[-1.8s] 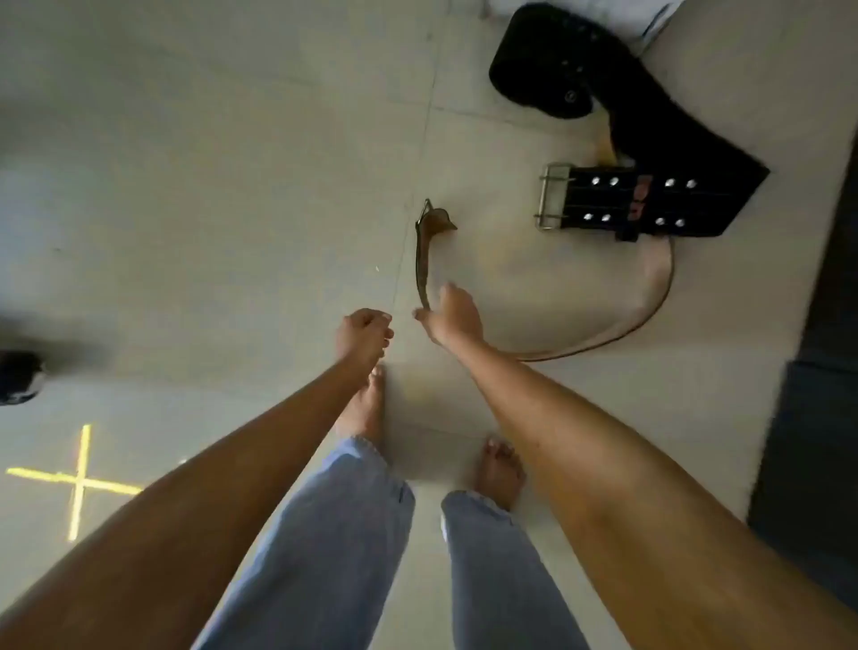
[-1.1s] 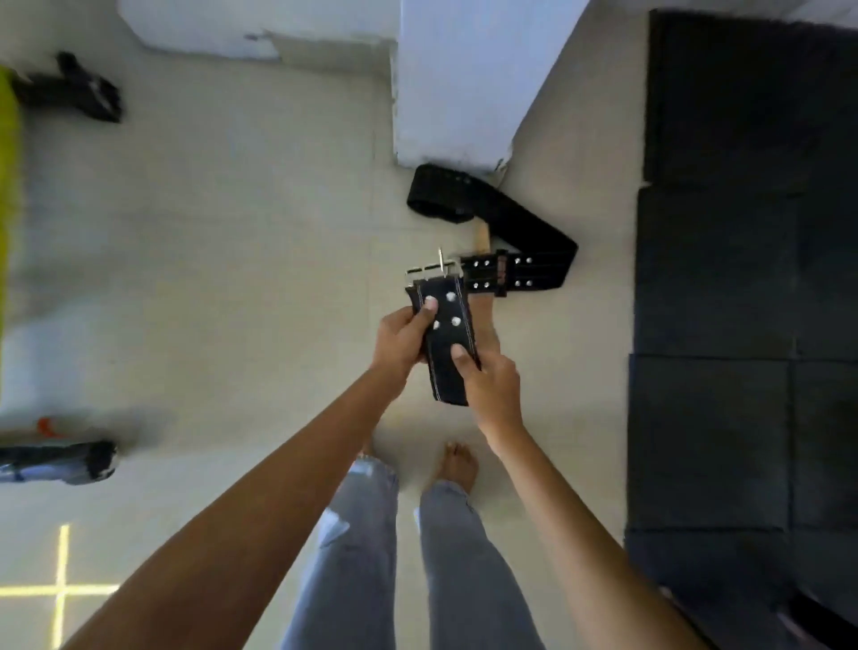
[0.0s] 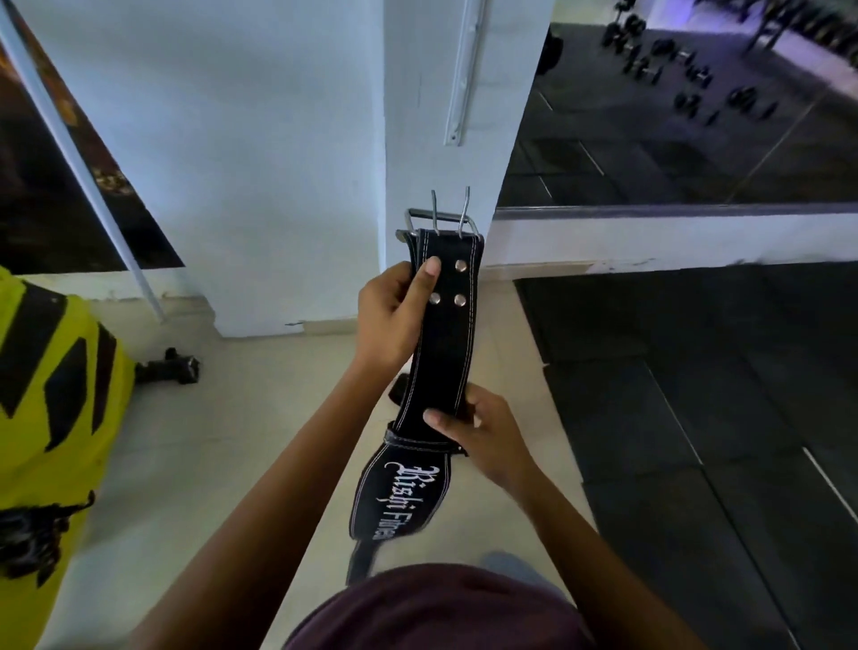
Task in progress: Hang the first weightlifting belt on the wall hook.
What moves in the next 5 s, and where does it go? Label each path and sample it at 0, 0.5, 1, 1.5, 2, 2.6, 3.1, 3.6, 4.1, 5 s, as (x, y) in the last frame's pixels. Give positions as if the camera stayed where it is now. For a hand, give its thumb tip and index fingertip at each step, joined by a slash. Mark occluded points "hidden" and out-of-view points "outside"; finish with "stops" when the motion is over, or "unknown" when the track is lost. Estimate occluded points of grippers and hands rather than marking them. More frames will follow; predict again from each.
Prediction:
black Rishi Fitness weightlifting belt: (412, 465) (459, 373) (507, 350) (494, 341) (478, 352) (488, 356) (488, 348) (479, 244) outside outside
left hand: (433, 261)/(418, 306) (474, 199)/(458, 243) (498, 188)/(489, 224) (513, 283)/(499, 277) (493, 220)/(481, 215) (492, 214)/(467, 194) (494, 198)/(475, 172) (506, 18)/outside outside outside
right hand: (426, 413)/(426, 393) (491, 213)/(490, 210) (509, 201)/(505, 199) (497, 160)/(502, 154) (499, 196)/(498, 193) (500, 201)/(503, 198) (503, 208)/(520, 166) (512, 34)/outside outside outside

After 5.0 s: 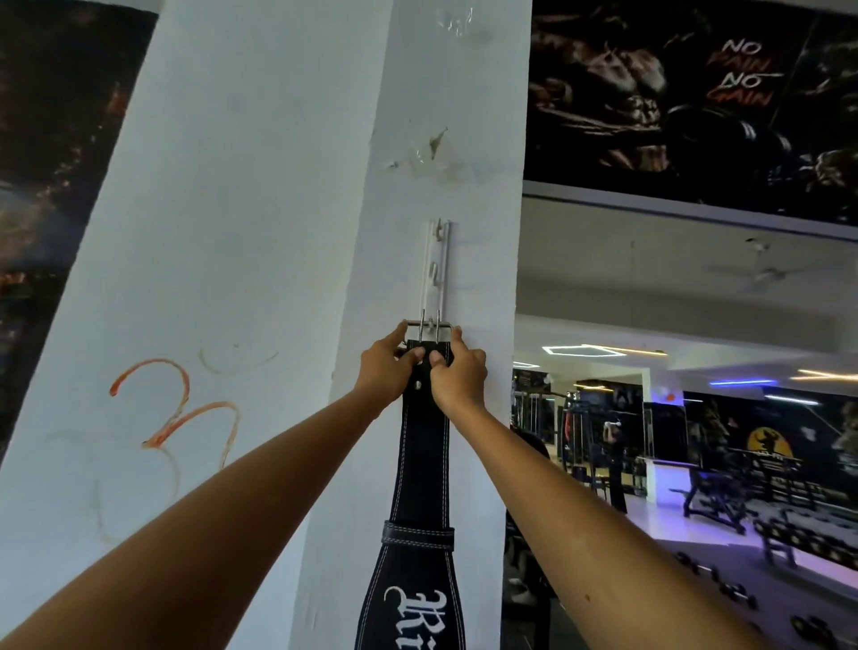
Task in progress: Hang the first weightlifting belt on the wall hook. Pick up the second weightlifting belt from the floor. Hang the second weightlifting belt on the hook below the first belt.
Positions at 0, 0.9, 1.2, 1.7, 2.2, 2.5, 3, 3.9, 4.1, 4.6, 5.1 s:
black Rishi Fitness weightlifting belt: (417, 576) outside stops
left hand: (420, 348)/(403, 319) outside outside unknown
right hand: (438, 351)/(458, 326) outside outside unknown

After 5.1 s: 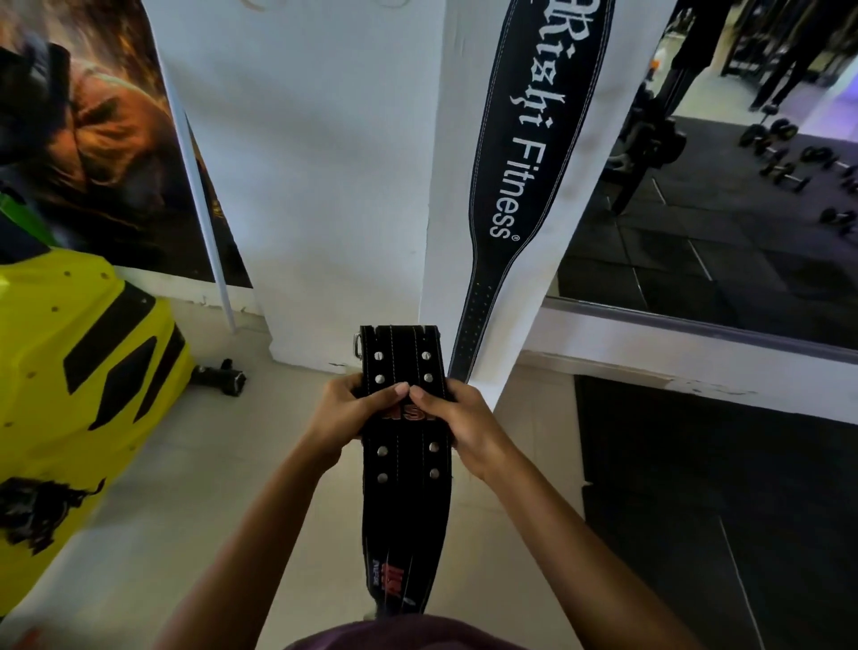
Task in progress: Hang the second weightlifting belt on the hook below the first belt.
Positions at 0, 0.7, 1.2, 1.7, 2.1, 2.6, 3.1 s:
black USI weightlifting belt: (405, 496) (428, 446) (419, 461) (406, 448) (407, 407) (499, 192) outside
left hand: (406, 385)/(402, 388) (423, 438)/(420, 412) (422, 406)/(419, 381) (417, 332)/(422, 333) (429, 257)/(433, 275) outside outside
right hand: (412, 390)/(407, 385) (444, 360)/(447, 355) (434, 373)/(440, 365) (457, 302)/(448, 307) (459, 266)/(446, 276) outside outside

